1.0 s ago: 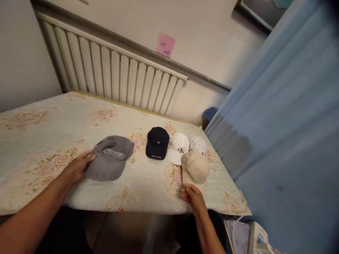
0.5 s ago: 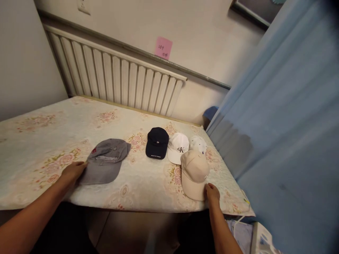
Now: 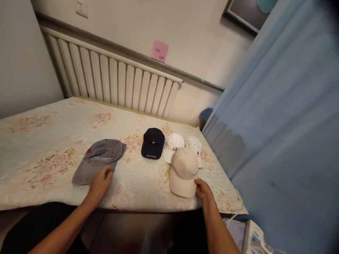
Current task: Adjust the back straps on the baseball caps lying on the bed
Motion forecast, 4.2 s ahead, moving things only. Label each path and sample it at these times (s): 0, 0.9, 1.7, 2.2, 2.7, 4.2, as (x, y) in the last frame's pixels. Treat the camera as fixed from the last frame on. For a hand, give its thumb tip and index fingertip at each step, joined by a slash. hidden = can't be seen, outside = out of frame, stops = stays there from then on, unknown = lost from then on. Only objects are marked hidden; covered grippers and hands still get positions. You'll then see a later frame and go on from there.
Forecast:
beige baseball cap: (184, 171) (154, 204) (143, 221) (142, 227) (142, 227) (132, 232)
left hand: (112, 172)/(113, 168) (140, 179)/(145, 177) (149, 194)/(158, 176) (150, 198)/(157, 183) (152, 196)/(156, 186) (142, 200)/(142, 193)
right hand: (194, 180)/(194, 178) (173, 199)/(169, 190) (153, 191)/(147, 187) (156, 190)/(151, 193) (155, 193)/(150, 195) (154, 186)/(149, 193)

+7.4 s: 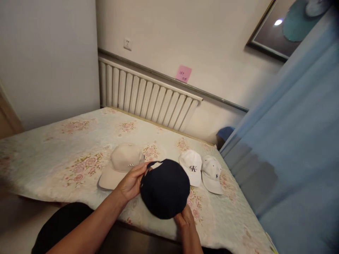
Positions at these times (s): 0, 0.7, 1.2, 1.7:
dark navy baseball cap: (165, 188) (179, 192) (180, 201) (183, 221)
left hand: (149, 167)/(153, 163) (165, 199)/(172, 175) (176, 195)/(178, 186) (181, 210)/(188, 198)

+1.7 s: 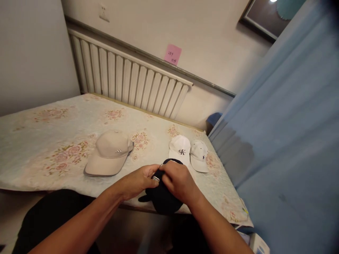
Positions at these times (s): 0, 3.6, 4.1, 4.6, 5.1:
dark navy baseball cap: (165, 194) (112, 146) (110, 149) stops
white CK logo cap: (180, 148) (177, 148) (165, 165) (160, 184) (158, 202)
left hand: (162, 186)/(169, 175) (122, 166)/(119, 158) (148, 155)/(153, 152) (152, 166)/(156, 162) (159, 175)/(161, 178)
right hand: (164, 174)/(159, 174) (177, 160)/(176, 159) (167, 186)/(167, 178) (187, 168)/(188, 165) (159, 171)/(156, 177)

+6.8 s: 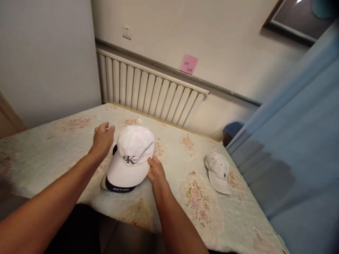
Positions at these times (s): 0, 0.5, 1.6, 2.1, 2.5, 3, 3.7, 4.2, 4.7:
white CK logo cap: (132, 155) (129, 162) stops
white cap with small polo logo: (218, 171) (218, 171) (203, 180) (190, 206) (197, 222) (203, 241) (202, 248) outside outside
left hand: (116, 127)/(115, 124) (159, 182)/(163, 174) (164, 186)/(164, 185) (174, 189)/(179, 181) (187, 203)/(191, 190) (198, 221)/(206, 196) (200, 217)/(204, 206) (197, 213)/(199, 222) (197, 213)/(198, 223)
right hand: (147, 158)/(147, 157) (191, 184)/(192, 184) (212, 206)/(213, 204) (195, 239)/(190, 225) (220, 207)/(220, 205) (199, 214)/(189, 198) (209, 211)/(202, 212) (210, 215)/(208, 210) (211, 190)/(207, 188)

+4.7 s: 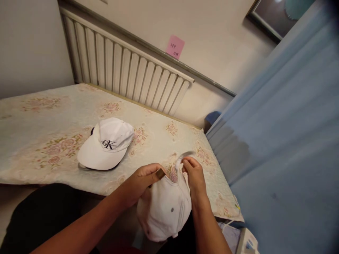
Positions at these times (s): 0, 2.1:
white cap with small polo logo: (164, 204) (106, 141)
left hand: (166, 173)/(167, 180) (93, 125)/(91, 123)
right hand: (183, 162)/(180, 160) (119, 150)/(119, 151)

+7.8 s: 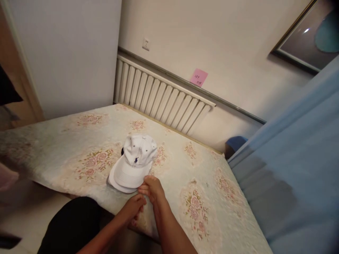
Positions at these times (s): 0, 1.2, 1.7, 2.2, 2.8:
white cap with small polo logo: (136, 159) (168, 202) (181, 226) (177, 227) (176, 237)
left hand: (146, 199)/(144, 204) (165, 193)/(170, 186) (172, 199)/(181, 202) (169, 203)/(173, 193) (169, 206)/(171, 206)
right hand: (145, 177)/(145, 179) (176, 214)/(171, 206) unknown

